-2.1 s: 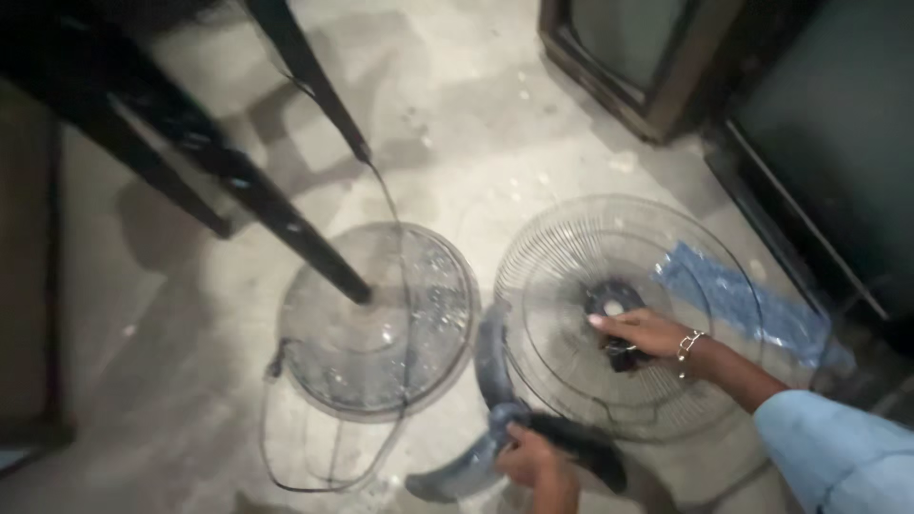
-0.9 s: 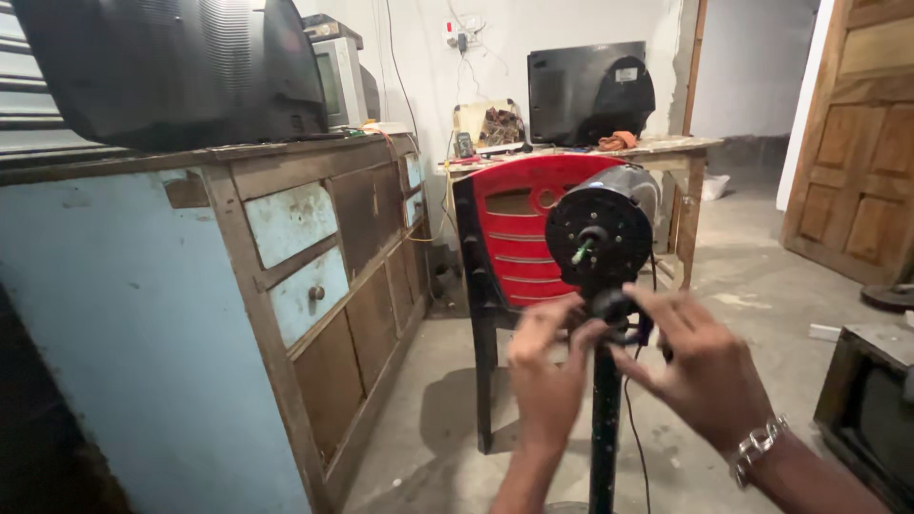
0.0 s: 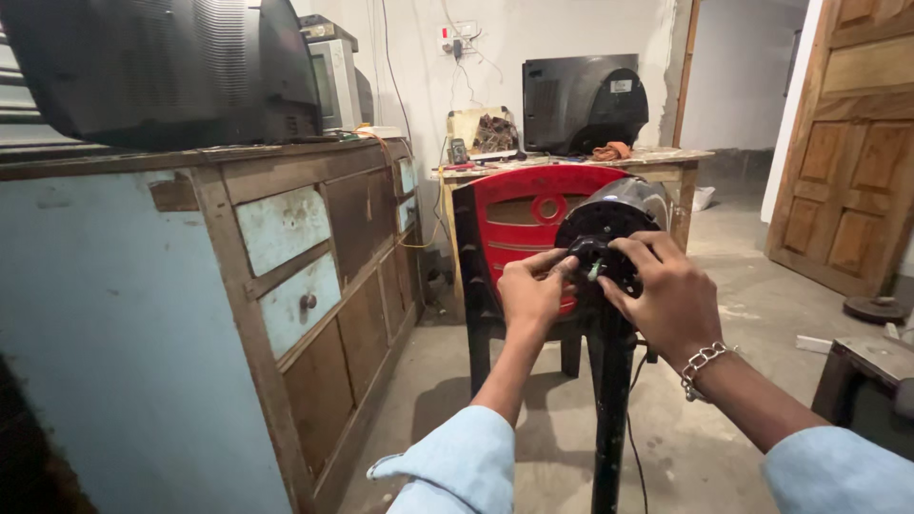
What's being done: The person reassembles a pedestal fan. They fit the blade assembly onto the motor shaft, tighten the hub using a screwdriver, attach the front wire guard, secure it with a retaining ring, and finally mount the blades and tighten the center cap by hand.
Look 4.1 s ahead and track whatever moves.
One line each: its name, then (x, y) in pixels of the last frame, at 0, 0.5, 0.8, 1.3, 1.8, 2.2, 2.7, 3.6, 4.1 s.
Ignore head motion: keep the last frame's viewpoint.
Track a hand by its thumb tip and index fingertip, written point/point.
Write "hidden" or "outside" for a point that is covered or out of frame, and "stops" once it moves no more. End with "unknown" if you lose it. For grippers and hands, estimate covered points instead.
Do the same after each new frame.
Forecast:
black plastic retaining ring nut: (591, 260) (600, 257) (598, 257) (595, 254) (596, 254) (604, 259) (587, 258) (586, 267) (606, 277)
left hand: (575, 256)/(568, 244) (583, 253)/(579, 242) (580, 251)/(574, 238) (577, 251)/(571, 241) (592, 236)/(578, 212) (587, 256)/(561, 231) (574, 258)/(551, 234) (629, 326)/(614, 318) (637, 336)/(626, 330)
right hand: (605, 280)/(616, 244) (617, 273)/(624, 214) (617, 257)/(640, 196) (625, 237)/(637, 200) (634, 242)/(643, 205) (629, 233)/(632, 199) (617, 234)/(623, 203) (628, 261)/(633, 216) (613, 308)/(589, 255)

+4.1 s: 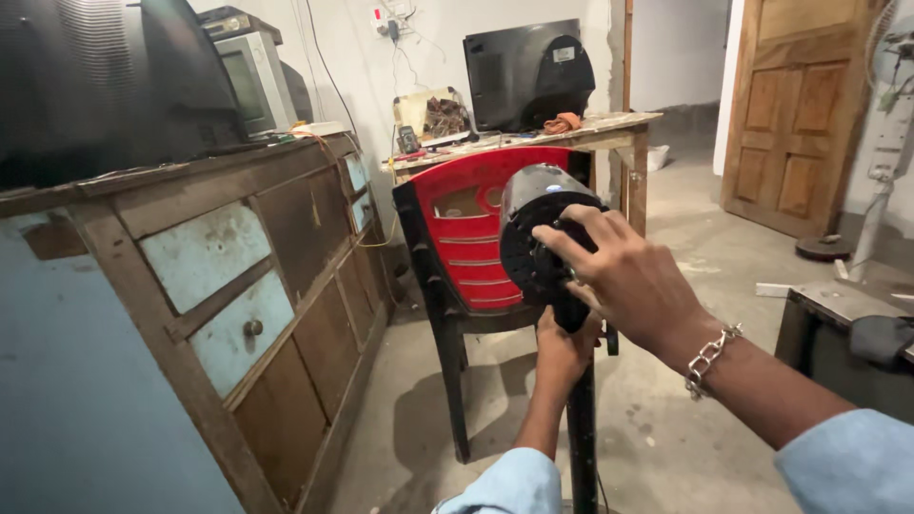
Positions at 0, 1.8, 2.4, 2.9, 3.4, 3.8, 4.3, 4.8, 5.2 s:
right hand: (571, 285)/(540, 232) outside outside (566, 317)/(559, 217) (557, 285)/(545, 217) (563, 288)/(547, 228) (557, 284)/(563, 222) (551, 305)/(574, 217) (567, 284)/(562, 227)

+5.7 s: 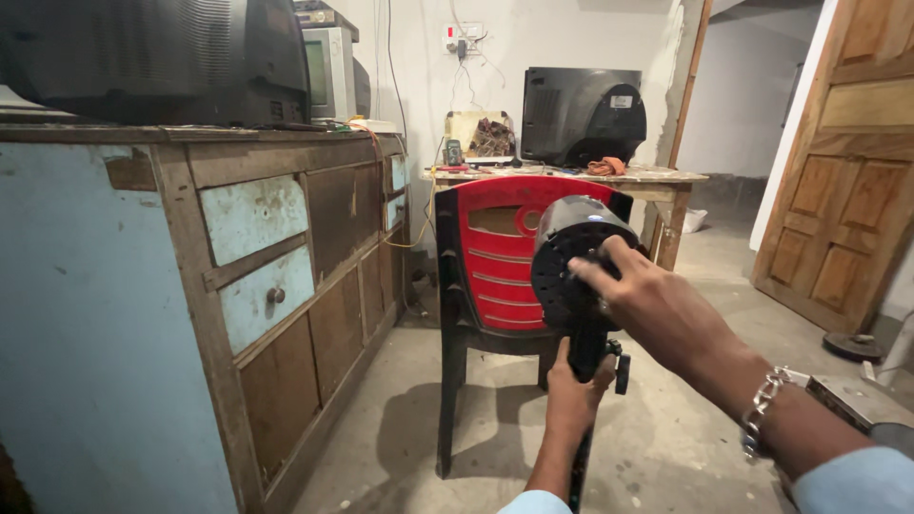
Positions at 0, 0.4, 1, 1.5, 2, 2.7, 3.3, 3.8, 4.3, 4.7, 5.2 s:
right hand: (600, 307)/(587, 265) (606, 308)/(598, 259) (603, 335)/(620, 257) (604, 328)/(618, 270) (607, 303)/(583, 249) (584, 314)/(617, 260) (595, 305)/(602, 266) (613, 313)/(622, 271) (584, 320)/(576, 257) (588, 313)/(596, 247) (595, 309)/(594, 266)

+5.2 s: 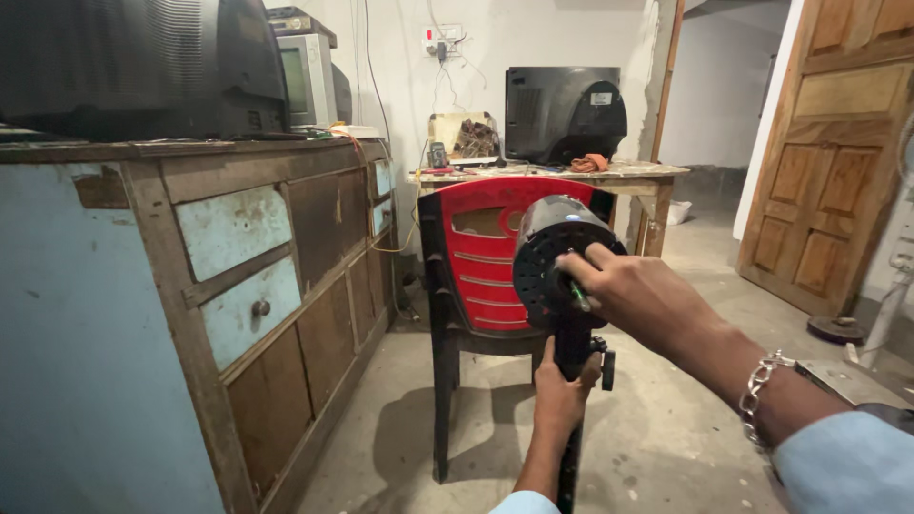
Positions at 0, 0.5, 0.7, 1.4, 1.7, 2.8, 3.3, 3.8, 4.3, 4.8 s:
right hand: (577, 306)/(574, 263) (574, 301)/(595, 262) (592, 304)/(561, 247) (544, 293)/(578, 260) (584, 299)/(554, 256) (554, 301)/(603, 278) (551, 304)/(586, 265) (560, 313)/(571, 267) (554, 307)/(591, 261) (546, 288)/(598, 274)

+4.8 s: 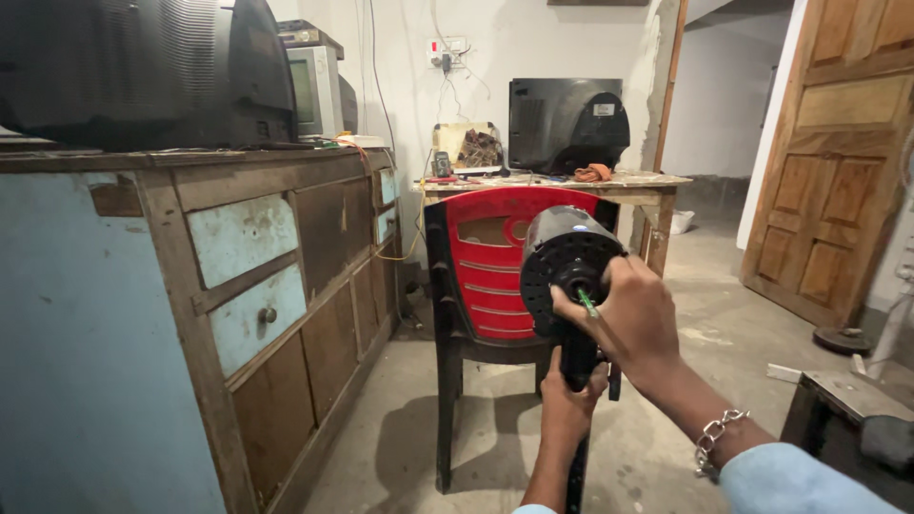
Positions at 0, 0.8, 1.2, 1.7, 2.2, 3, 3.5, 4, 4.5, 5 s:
right hand: (553, 297)/(604, 284) (580, 319)/(590, 273) (572, 316)/(589, 270) (554, 297)/(607, 295) (566, 309)/(607, 279) (562, 303)/(604, 281) (560, 298)/(614, 287) (588, 328)/(586, 274) (579, 325)/(599, 263) (559, 312)/(597, 275)

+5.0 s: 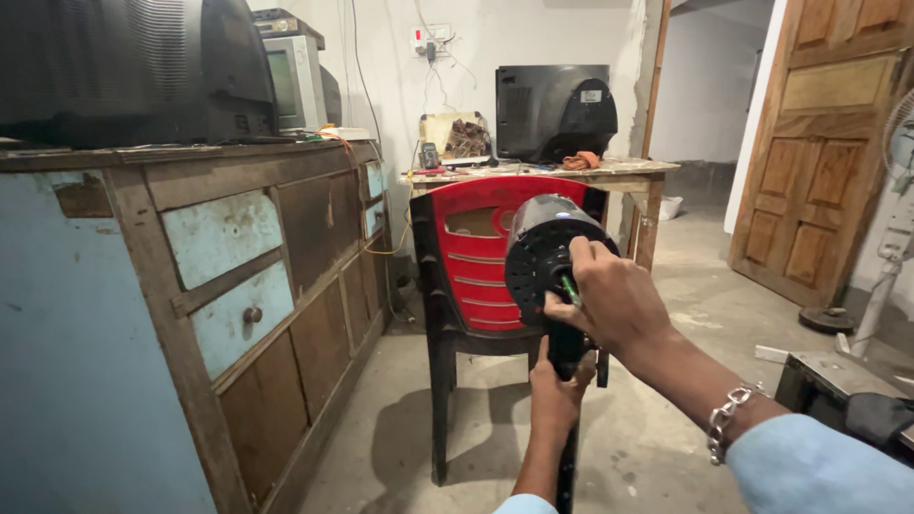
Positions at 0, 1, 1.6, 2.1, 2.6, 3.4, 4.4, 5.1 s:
black pedestal fan with motor and stand: (566, 348) (565, 347) (565, 348) (568, 348) (565, 349) outside stops
left hand: (594, 352)/(576, 341) (592, 354)/(573, 339) (596, 354)/(572, 338) (596, 357)/(574, 336) (590, 353)/(559, 337) outside outside outside
right hand: (545, 301)/(582, 262) (533, 287)/(584, 272) (541, 269)/(584, 278) (545, 264)/(585, 278) (609, 393)/(638, 394) outside outside outside

